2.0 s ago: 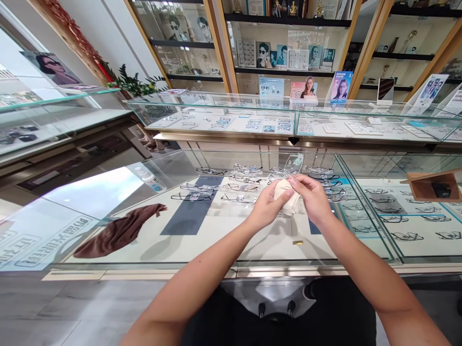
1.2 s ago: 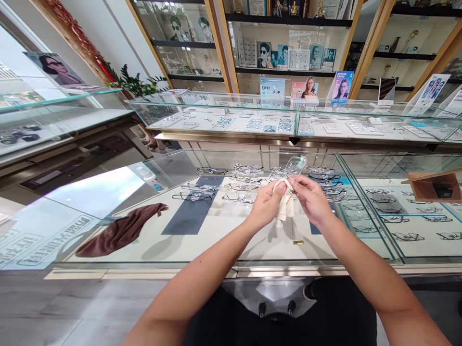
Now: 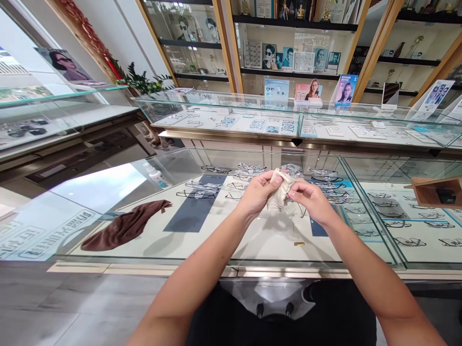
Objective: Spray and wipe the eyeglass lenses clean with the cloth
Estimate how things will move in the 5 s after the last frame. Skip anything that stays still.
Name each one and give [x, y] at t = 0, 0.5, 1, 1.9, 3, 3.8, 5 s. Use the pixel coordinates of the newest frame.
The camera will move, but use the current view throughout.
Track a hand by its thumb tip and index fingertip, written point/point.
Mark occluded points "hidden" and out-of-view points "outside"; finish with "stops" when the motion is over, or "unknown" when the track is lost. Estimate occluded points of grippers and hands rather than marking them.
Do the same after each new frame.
cream cleaning cloth: [280, 190] [281, 190] [286, 189] [277, 180] [283, 124] [264, 132] [267, 139]
thin silver-framed eyeglasses: [291, 189] [291, 192] [295, 195] [291, 185] [302, 142] [296, 147] [274, 144]
left hand: [285, 177]/[287, 176] [293, 186]/[284, 189] [291, 184]/[290, 185] [285, 174]/[283, 178] [300, 117]/[292, 102] [254, 89]/[268, 109] [257, 112]/[269, 110]
right hand: [286, 191]/[289, 200] [286, 191]/[295, 202] [291, 184]/[301, 199] [296, 184]/[296, 186] [295, 128]/[294, 136] [294, 134]/[299, 142] [276, 156]/[268, 162]

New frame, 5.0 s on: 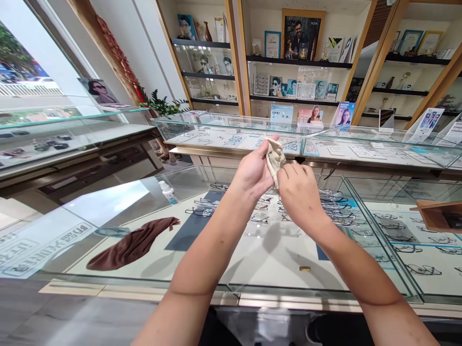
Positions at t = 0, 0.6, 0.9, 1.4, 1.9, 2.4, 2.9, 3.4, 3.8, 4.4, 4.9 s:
cream cleaning cloth: [275, 161] [267, 165] [282, 159] [282, 158] [280, 163] [279, 160] [279, 162] [278, 164] [272, 159] [251, 151] [255, 154]
thin silver-framed eyeglasses: [282, 165] [312, 160] [307, 160] [305, 161] [299, 160] [300, 159] [299, 160] [304, 166] [309, 161] [295, 140] [297, 139]
left hand: [267, 138]/[278, 135] [278, 136]/[279, 152] [303, 158]/[299, 161] [304, 159]/[300, 157] [298, 166]/[289, 162] [301, 164]/[292, 162] [298, 166]/[290, 167] [307, 175]/[300, 142] [304, 162]/[289, 132] [284, 146]/[262, 115] [292, 148]/[261, 116]
right hand: [284, 177]/[275, 182] [312, 155]/[319, 160] [308, 155]/[313, 160] [303, 155]/[310, 162] [297, 160]/[305, 167] [300, 160]/[307, 167] [301, 163]/[308, 170] [308, 165]/[314, 175] [334, 145]/[339, 145] [343, 145]/[346, 147] [341, 147]/[339, 145]

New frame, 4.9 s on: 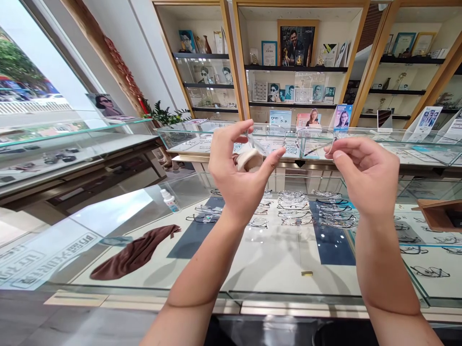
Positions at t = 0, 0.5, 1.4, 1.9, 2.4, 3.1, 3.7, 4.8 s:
cream cleaning cloth: [250, 161] [253, 167] [260, 165] [258, 163] [255, 166] [256, 161] [267, 167] [251, 221]
thin silver-framed eyeglasses: [291, 144] [296, 142] [295, 145] [295, 149] [293, 148] [296, 149] [309, 156] [278, 170]
left hand: [286, 153]/[255, 123] [288, 155]/[256, 125] [286, 153]/[257, 121] [287, 153]/[261, 125] [288, 158]/[255, 125] [279, 143]/[265, 131] [295, 157]/[277, 137] [265, 194]/[263, 202]
right hand: [334, 150]/[332, 148] [340, 138]/[326, 139] [342, 137]/[312, 137] [337, 137]/[312, 144] [331, 138]/[311, 147] [301, 155]/[298, 150] [298, 154]/[297, 151] [273, 182]/[277, 180]

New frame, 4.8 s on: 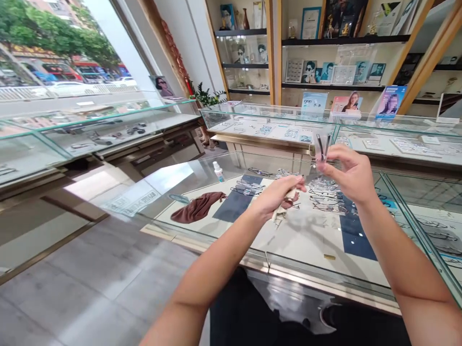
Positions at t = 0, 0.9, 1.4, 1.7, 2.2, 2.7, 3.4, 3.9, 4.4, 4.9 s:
cream cleaning cloth: [286, 200] [229, 197] [230, 197] [228, 198] [227, 196] [265, 191] [294, 204] [295, 200] [300, 205] [301, 206]
thin silver-framed eyeglasses: [321, 154] [262, 174] [260, 177] hidden hidden hidden hidden hidden hidden hidden
black-framed round eyeglasses: hidden hidden hidden [262, 172] [272, 158] [326, 187] [317, 196] [318, 196] [317, 199] [321, 200]
left hand: [303, 177]/[298, 185] [239, 193]/[238, 197] [237, 198]/[237, 199] [234, 199]/[234, 200] [234, 197]/[232, 198] [272, 187]/[269, 186] [309, 198]/[303, 200] [313, 192]/[304, 195] [323, 199]/[307, 201] [323, 207]/[310, 204]
right hand: [315, 165]/[318, 165] [260, 177]/[263, 178] [261, 168]/[265, 173] [259, 171]/[264, 168] [277, 158]/[274, 159] [334, 186]/[325, 185] [326, 197]/[317, 199] [326, 197]/[318, 197] [322, 197]/[322, 199] [322, 196]/[323, 202]

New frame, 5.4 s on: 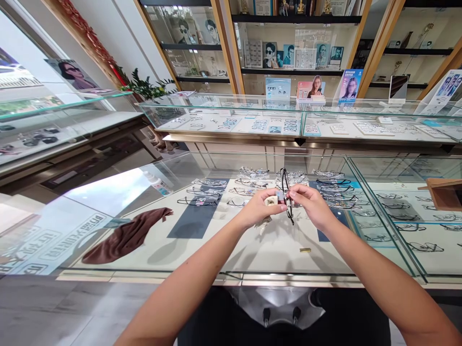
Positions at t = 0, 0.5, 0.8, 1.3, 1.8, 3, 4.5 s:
cream cleaning cloth: [269, 205] [264, 206] [253, 205] [259, 208] [264, 215] [258, 198] [193, 186]
black-framed round eyeglasses: [287, 195] [292, 189] [303, 188] [299, 181] [287, 192] [287, 186] [337, 158]
left hand: [290, 207]/[280, 205] [279, 202]/[273, 200] [259, 184]/[254, 185] [269, 186]/[263, 189] [285, 200]/[280, 206] [267, 182]/[263, 185] [175, 165]/[168, 168]
right hand: [286, 192]/[290, 198] [294, 187]/[297, 194] [303, 185]/[310, 192] [301, 181]/[303, 186] [290, 192]/[289, 196] [294, 186]/[296, 189] [330, 162]/[335, 162]

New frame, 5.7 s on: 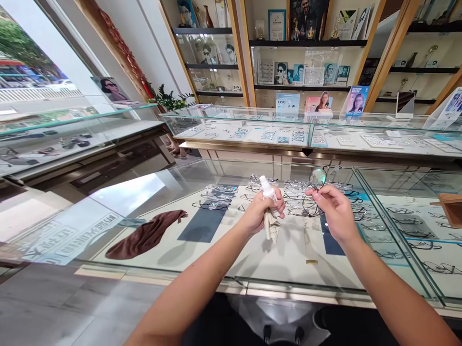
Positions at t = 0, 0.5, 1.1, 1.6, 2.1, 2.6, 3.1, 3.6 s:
cream cleaning cloth: [271, 226] [267, 232] [267, 232] [256, 213] [194, 197] [183, 204] [183, 205] [185, 196]
black-framed round eyeglasses: [315, 191] [299, 201] [296, 203] [304, 196] [314, 187] stops
small white spray bottle: [268, 191] [265, 202] [278, 207] [256, 185] [189, 162] [185, 181] [190, 181] hidden
left hand: [282, 204]/[277, 198] [261, 179]/[269, 211] [284, 195]/[280, 218] [265, 179]/[263, 188] [201, 164]/[197, 168] [200, 184]/[191, 185] [203, 183]/[192, 182] [185, 180]/[178, 175]
right hand: [314, 194]/[315, 199] [301, 203]/[301, 207] [297, 203]/[297, 209] [306, 193]/[305, 200] [317, 185]/[316, 188] [316, 185]/[315, 188] [314, 186]/[314, 189] [318, 184]/[316, 187]

